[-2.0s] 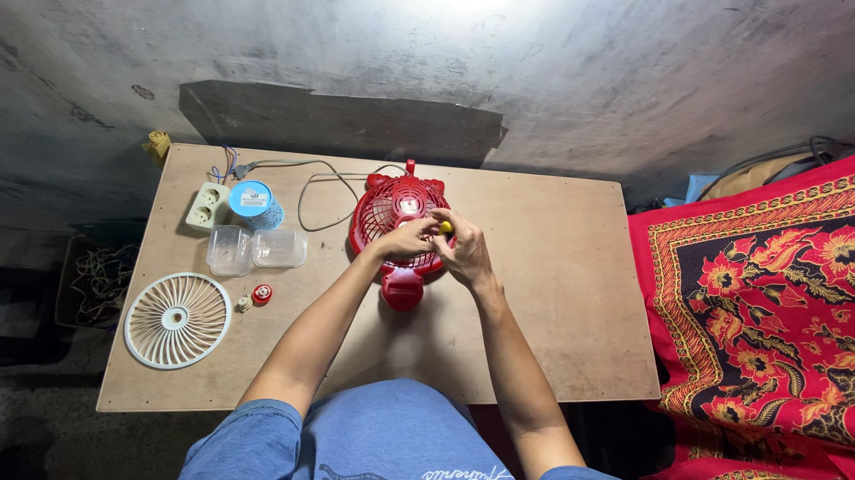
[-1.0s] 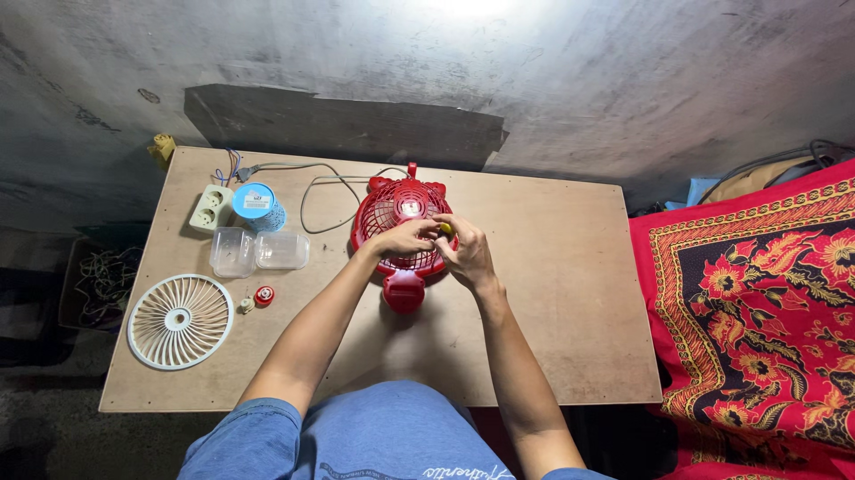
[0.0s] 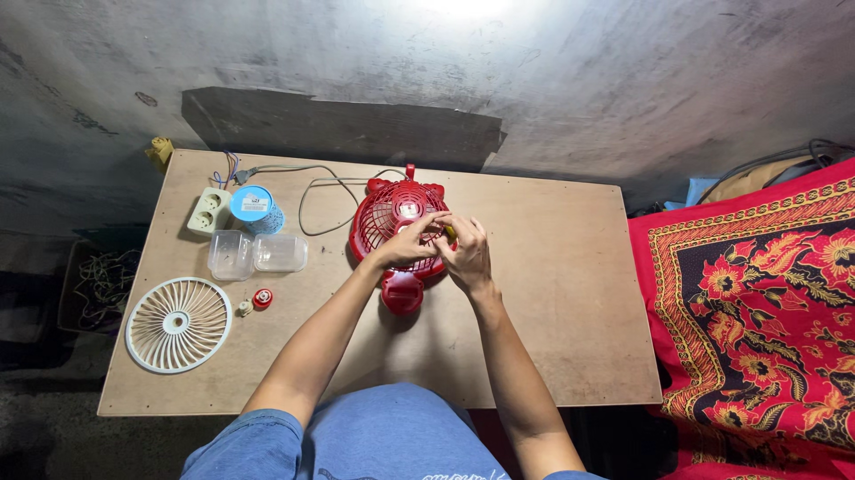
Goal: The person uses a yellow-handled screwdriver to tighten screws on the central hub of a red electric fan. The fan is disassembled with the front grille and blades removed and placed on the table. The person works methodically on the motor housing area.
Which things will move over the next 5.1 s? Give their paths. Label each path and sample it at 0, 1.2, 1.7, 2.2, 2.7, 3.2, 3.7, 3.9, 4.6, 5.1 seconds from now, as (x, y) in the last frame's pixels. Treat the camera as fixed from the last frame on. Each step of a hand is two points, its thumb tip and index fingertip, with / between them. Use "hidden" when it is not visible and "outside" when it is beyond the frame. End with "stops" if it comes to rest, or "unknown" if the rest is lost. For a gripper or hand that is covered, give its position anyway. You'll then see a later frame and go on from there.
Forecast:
left hand: (438, 251)/(449, 215) (440, 247)/(450, 233) (444, 252)/(440, 232) (441, 248)/(450, 228) (440, 251)/(442, 239) (437, 246)/(451, 224) (442, 250)/(443, 234) (441, 254)/(444, 227) (437, 254)/(444, 238) (437, 257)/(448, 219)
right hand: (440, 235)/(440, 222) (445, 237)/(448, 198) (434, 227)/(451, 220) (437, 238)/(433, 213) (435, 228)/(452, 217) (441, 235)/(437, 215) (433, 231)/(448, 222) (435, 234)/(441, 221) (437, 231)/(445, 209) (437, 235)/(434, 219)

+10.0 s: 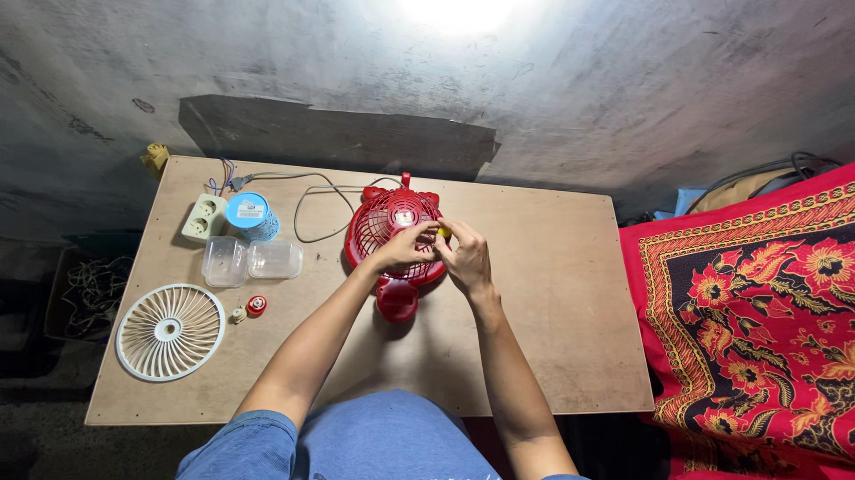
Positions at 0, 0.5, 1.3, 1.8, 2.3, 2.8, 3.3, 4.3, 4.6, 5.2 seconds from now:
left hand: (436, 257)/(442, 225) (436, 255)/(439, 244) (432, 260)/(444, 242) (439, 254)/(435, 236) (429, 254)/(442, 242) (439, 254)/(433, 236) (432, 257)/(447, 234) (431, 256)/(445, 240) (433, 254)/(441, 242) (436, 261)/(447, 227)

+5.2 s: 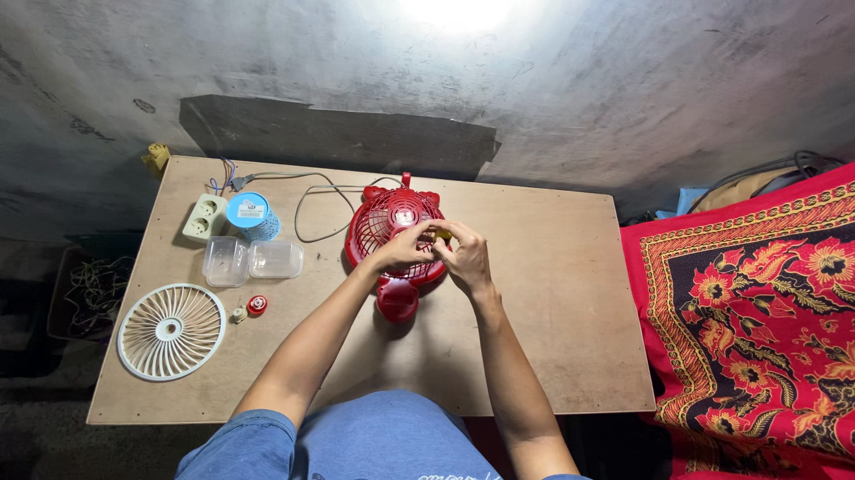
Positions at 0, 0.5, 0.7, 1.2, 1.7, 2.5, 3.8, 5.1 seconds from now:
left hand: (435, 259)/(446, 225) (431, 254)/(439, 237) (434, 253)/(433, 235) (426, 253)/(445, 233) (439, 255)/(440, 238) (432, 255)/(442, 243) (435, 257)/(440, 244) (436, 252)/(433, 243)

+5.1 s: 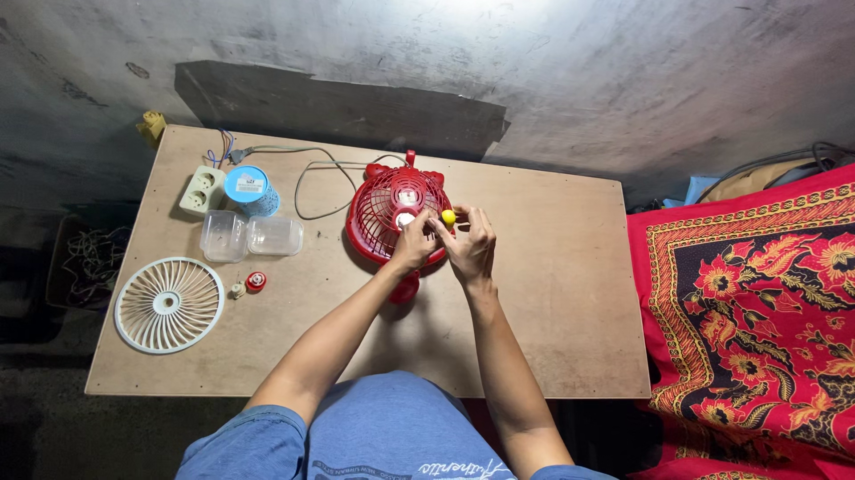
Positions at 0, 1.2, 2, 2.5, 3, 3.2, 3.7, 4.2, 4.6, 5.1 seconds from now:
yellow-handled screwdriver: (446, 220) (461, 203) (470, 202) (467, 209) (462, 222) (459, 228) (463, 230) (458, 237) (456, 236) (451, 234)
red electric fan body: (399, 223) (384, 214) (387, 208) (394, 214) (395, 235) (396, 240) (392, 244) stops
left hand: (439, 234)/(436, 224) (428, 215)/(426, 187) (429, 219)/(423, 190) (435, 222)/(422, 183) (434, 240)/(419, 199) (437, 242)/(420, 202) (438, 261)/(449, 240) (445, 259)/(452, 236) (452, 247)/(451, 243) (453, 251)/(445, 238)
right hand: (434, 221)/(454, 207) (472, 199)/(477, 177) (478, 199)/(482, 179) (462, 210)/(468, 192) (455, 223)/(462, 207) (451, 229)/(458, 212) (462, 230)/(472, 225) (460, 232)/(467, 231) (461, 231)/(463, 227) (457, 223)/(463, 223)

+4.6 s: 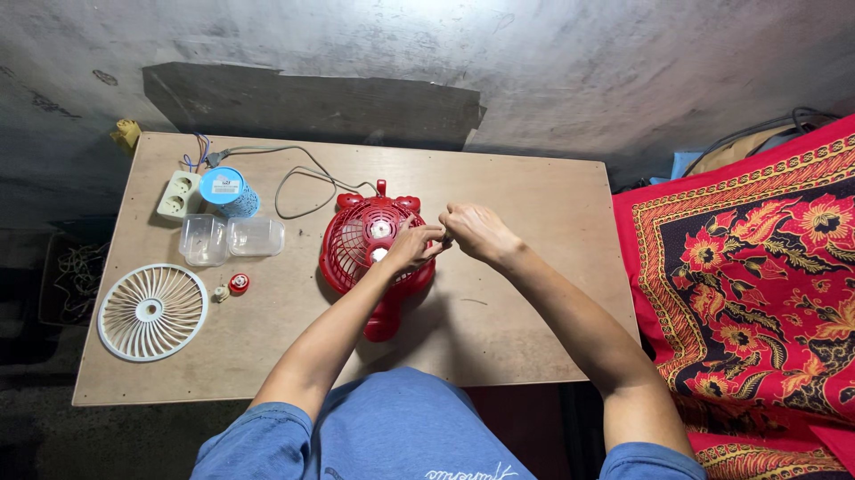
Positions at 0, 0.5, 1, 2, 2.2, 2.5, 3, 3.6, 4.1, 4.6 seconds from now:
left hand: (443, 247)/(443, 244) (444, 252)/(436, 240) (443, 244)/(449, 234) (441, 248)/(445, 239) (453, 247)/(444, 236) (455, 250)/(451, 222) (441, 248)/(446, 240) (445, 254)/(451, 229) (440, 246)/(443, 233) (441, 250)/(452, 213)
right hand: (450, 232)/(451, 229) (444, 225)/(451, 224) (441, 235)/(433, 200) (436, 245)/(431, 215) (433, 223)/(465, 223) (443, 230)/(449, 229) (453, 238)/(436, 233) (454, 236)/(438, 225) (445, 242)/(447, 211) (447, 240)/(439, 231)

